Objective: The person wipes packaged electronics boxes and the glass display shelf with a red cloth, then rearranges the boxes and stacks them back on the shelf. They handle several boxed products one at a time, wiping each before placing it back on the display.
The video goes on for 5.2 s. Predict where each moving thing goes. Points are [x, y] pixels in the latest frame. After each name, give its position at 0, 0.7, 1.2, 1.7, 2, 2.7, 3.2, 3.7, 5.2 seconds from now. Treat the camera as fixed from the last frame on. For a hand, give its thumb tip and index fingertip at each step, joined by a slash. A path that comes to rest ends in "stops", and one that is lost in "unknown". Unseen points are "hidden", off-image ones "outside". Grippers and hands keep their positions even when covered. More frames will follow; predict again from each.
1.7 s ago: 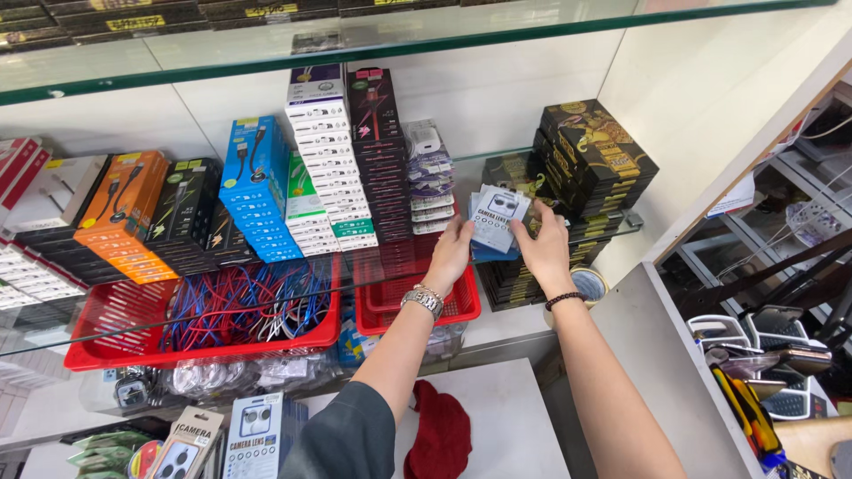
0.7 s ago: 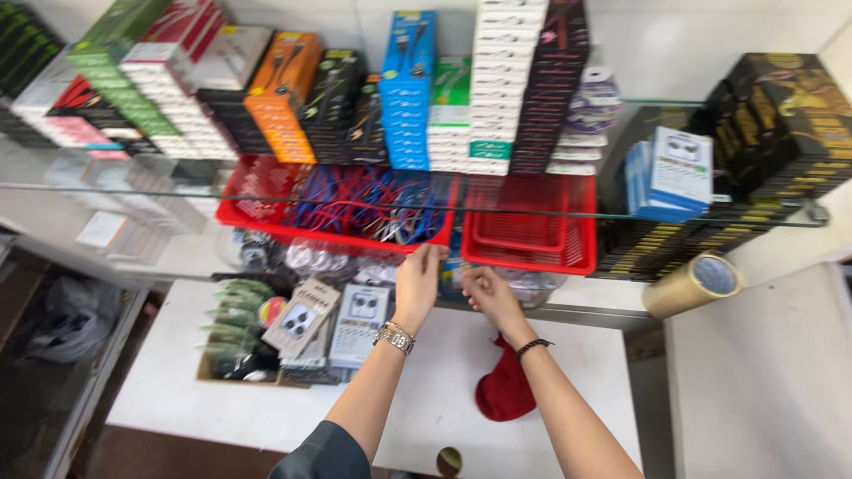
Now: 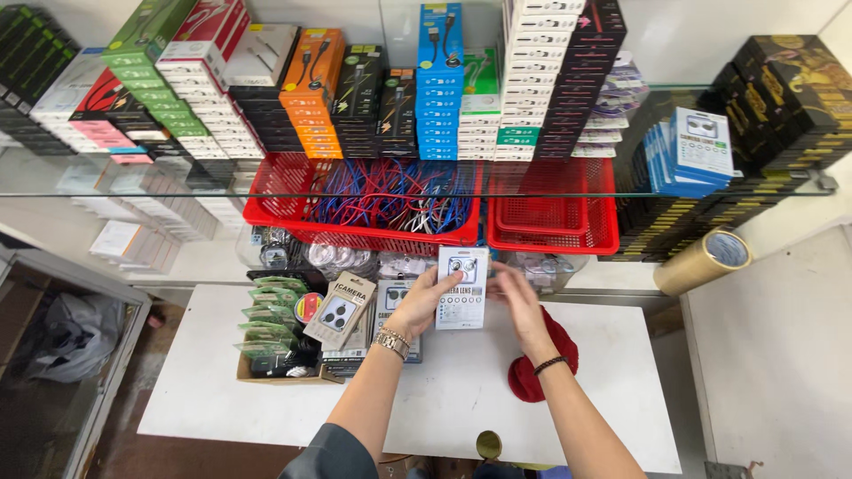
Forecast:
red cloth: [549, 357] [526, 279] [527, 326] [564, 297] [551, 288] [552, 359] [552, 359] [552, 359] [501, 282]
blue-white camera lens box: [461, 287] [498, 293] [522, 258] [532, 244] [533, 250] [698, 141] [696, 152] [721, 139] [721, 139]
blue-white camera lens box: [394, 313] [394, 313] [394, 313] [394, 313] [394, 313] [394, 313] [394, 313] [394, 313] [482, 277]
left hand: [459, 273]/[464, 269] [479, 246]/[505, 245] [508, 236]/[495, 235] [512, 227]/[502, 217] [503, 228]/[500, 222] [647, 139]/[621, 134] [665, 152]/[651, 155] [494, 223]/[499, 219] [472, 244]/[501, 243]
right hand: [501, 277]/[493, 267] [504, 290]/[509, 254] [564, 265]/[534, 256] [597, 255]/[586, 240] [554, 308]/[560, 282] [697, 158]/[726, 130] [715, 155]/[724, 152] [504, 250]/[505, 241] [499, 284]/[508, 245]

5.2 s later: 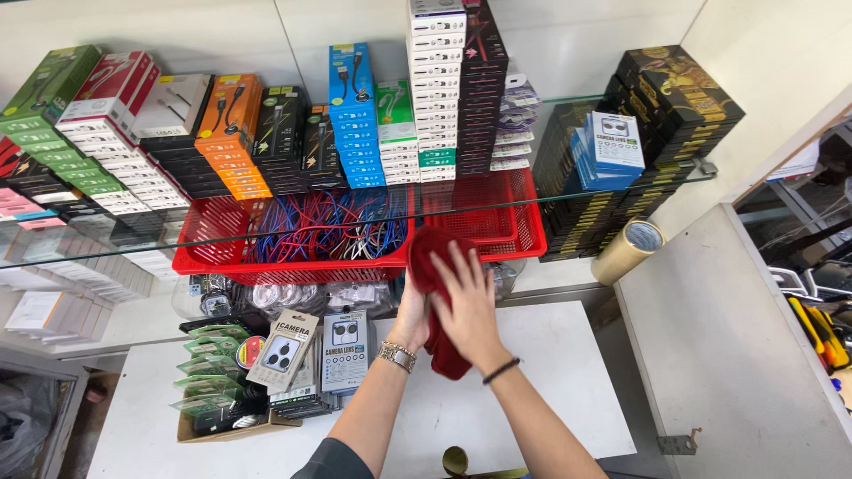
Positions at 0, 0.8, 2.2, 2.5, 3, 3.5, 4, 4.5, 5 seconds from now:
red cloth: [437, 295] [504, 330] [501, 362] [502, 360] [502, 360] [502, 360] [504, 354] [420, 291] [436, 286]
blue-white camera lens box: [423, 293] [459, 261] [455, 238] [517, 227] [553, 169] stops
blue-white camera lens box: [345, 350] [345, 350] [345, 350] [345, 350] [345, 350] [352, 338] [416, 319] [410, 309] [420, 292]
left hand: [412, 263]/[441, 258] [443, 229]/[437, 228] [419, 209]/[440, 209] [480, 198]/[493, 202] [431, 240]/[437, 237] [344, 274]/[352, 270] [409, 299]/[415, 292] [417, 282]/[427, 271] [422, 297]/[418, 286]
right hand: [439, 298]/[441, 259] [490, 263]/[464, 267] [483, 324]/[487, 304] [533, 256]/[528, 246] [572, 215]/[562, 220] [351, 362]/[375, 333] [478, 353]/[493, 312] [424, 301]/[428, 271] [449, 255]/[465, 245]

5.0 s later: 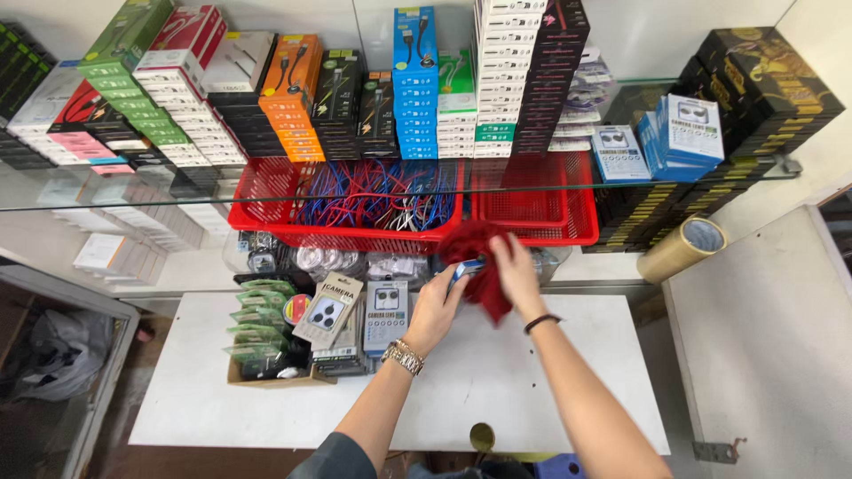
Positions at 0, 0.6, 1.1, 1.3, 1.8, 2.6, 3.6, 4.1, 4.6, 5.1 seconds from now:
red cloth: [479, 266] [486, 240] [499, 272] [533, 350] [541, 354] [541, 354] [544, 351] [501, 288] [514, 275] [552, 257]
blue-white camera lens box: [466, 270] [449, 235] [461, 239] [496, 243] [617, 161] [624, 153] stops
blue-white camera lens box: [386, 315] [386, 315] [386, 315] [386, 315] [386, 315] [390, 315] [464, 288] [481, 277] [504, 263] [518, 248]
left hand: [463, 275]/[460, 265] [444, 230]/[447, 225] [443, 219]/[452, 215] [466, 218]/[475, 217] [543, 205]/[533, 193] [401, 241]/[407, 237] [462, 274]/[469, 273] [469, 255]/[501, 257] [505, 265]/[505, 249] [504, 262]/[505, 246]
right hand: [494, 237]/[510, 228] [476, 248]/[491, 220] [491, 299]/[491, 272] [519, 327]/[524, 308] [619, 183]/[614, 182] [393, 321]/[411, 293] [499, 319]/[521, 292] [497, 297]/[506, 271] [527, 244]/[537, 228] [553, 215]/[566, 209]

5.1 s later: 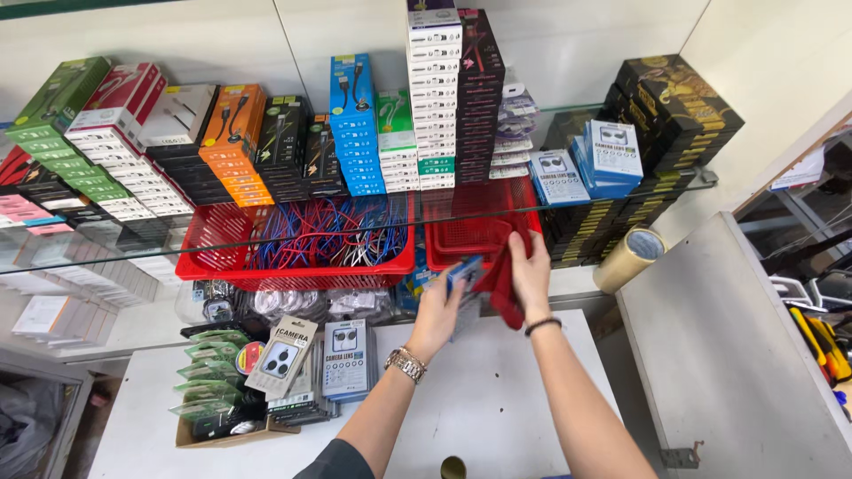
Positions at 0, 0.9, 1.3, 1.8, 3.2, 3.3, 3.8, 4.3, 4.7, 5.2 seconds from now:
red cloth: [503, 279] [480, 243] [468, 269] [508, 312] [505, 369] [505, 369] [505, 369] [490, 361] [478, 292] [487, 269]
blue-white camera lens box: [463, 275] [449, 257] [459, 265] [470, 275] [563, 179] stops
blue-white camera lens box: [345, 358] [345, 358] [345, 358] [345, 358] [345, 358] [345, 358] [392, 325] [425, 315] [448, 308] [450, 288]
left hand: [460, 289]/[460, 272] [451, 249]/[462, 248] [429, 240]/[435, 233] [441, 242]/[450, 240] [393, 267]/[400, 262] [380, 275]/[387, 270] [389, 297]/[367, 282] [409, 282]/[434, 286] [444, 278]/[452, 276] [458, 290]/[456, 279]
right hand: [502, 239]/[514, 232] [471, 247]/[478, 223] [471, 284]/[473, 258] [493, 288]/[494, 266] [402, 328]/[404, 324] [366, 357]/[381, 338] [407, 344]/[411, 334] [490, 346]/[501, 320] [483, 272]/[494, 256] [495, 241]/[477, 238]

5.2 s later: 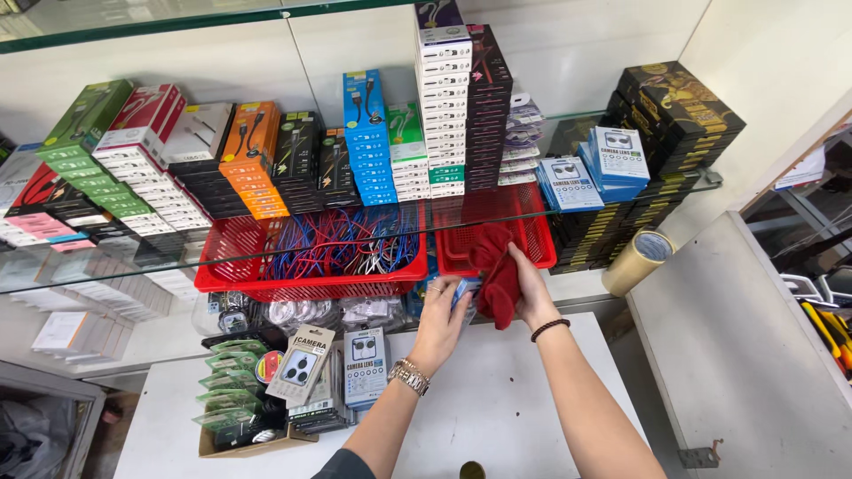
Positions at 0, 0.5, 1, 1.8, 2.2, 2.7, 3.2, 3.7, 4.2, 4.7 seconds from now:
red cloth: [497, 274] [484, 299] [464, 289] [519, 374] [519, 374] [519, 374] [519, 374] [519, 374] [489, 331] [529, 295]
blue-white camera lens box: [462, 293] [459, 269] [445, 260] [571, 198] [571, 178] stops
blue-white camera lens box: [365, 366] [365, 366] [365, 366] [365, 366] [365, 366] [369, 366] [399, 342] [425, 313] [454, 300] [491, 297]
left hand: [468, 295]/[465, 285] [446, 252]/[443, 241] [431, 264]/[441, 254] [538, 218]/[517, 201] [471, 248]/[476, 243] [377, 293]/[384, 289] [399, 307]/[366, 288] [424, 297]/[426, 294] [423, 272]/[453, 270] [474, 262]/[460, 253]
right hand: [503, 246]/[485, 245] [487, 268]/[495, 257] [473, 314]/[477, 291] [590, 221]/[574, 233] [572, 230]/[564, 238] [375, 383]/[397, 369] [415, 361]/[419, 355] [458, 321]/[451, 320] [487, 336]/[503, 308] [524, 249]/[489, 251]

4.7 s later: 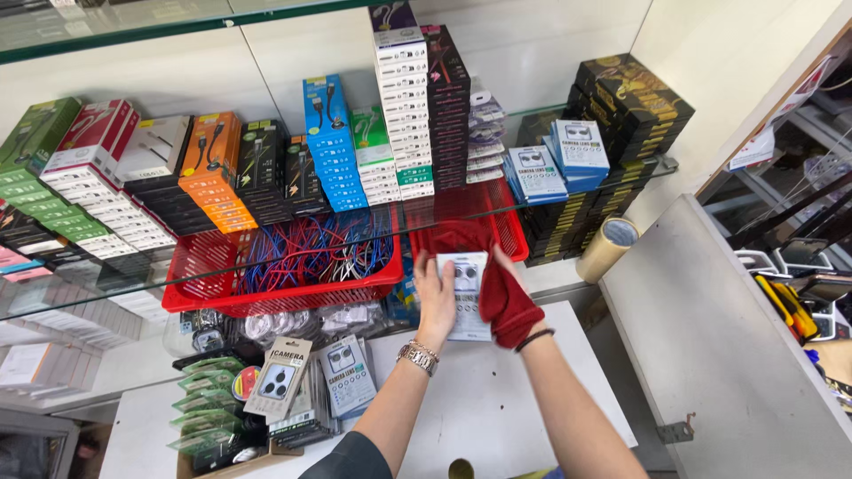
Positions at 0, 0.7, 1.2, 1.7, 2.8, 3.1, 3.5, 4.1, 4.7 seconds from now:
red cloth: [501, 290] [477, 278] [481, 286] [502, 385] [507, 368] [507, 368] [513, 371] [472, 333] [441, 330]
blue-white camera lens box: [465, 295] [441, 260] [462, 276] [471, 271] [541, 171] stops
blue-white camera lens box: [346, 375] [346, 375] [346, 375] [346, 375] [346, 375] [352, 372] [409, 333] [453, 336] [419, 302]
left hand: [448, 262]/[435, 253] [446, 250]/[443, 237] [465, 285]/[468, 260] [448, 245]/[456, 242] [355, 280]/[363, 275] [352, 306]/[355, 299] [407, 319]/[408, 310] [442, 304]/[456, 305] [418, 299]/[414, 298]
right hand: [494, 246]/[461, 250] [481, 268]/[489, 247] [473, 243]/[473, 239] [494, 326]/[502, 324] [402, 336]/[405, 341] [372, 387]/[386, 377] [472, 341]/[473, 333] [476, 306]/[484, 286] [447, 302]/[442, 294]

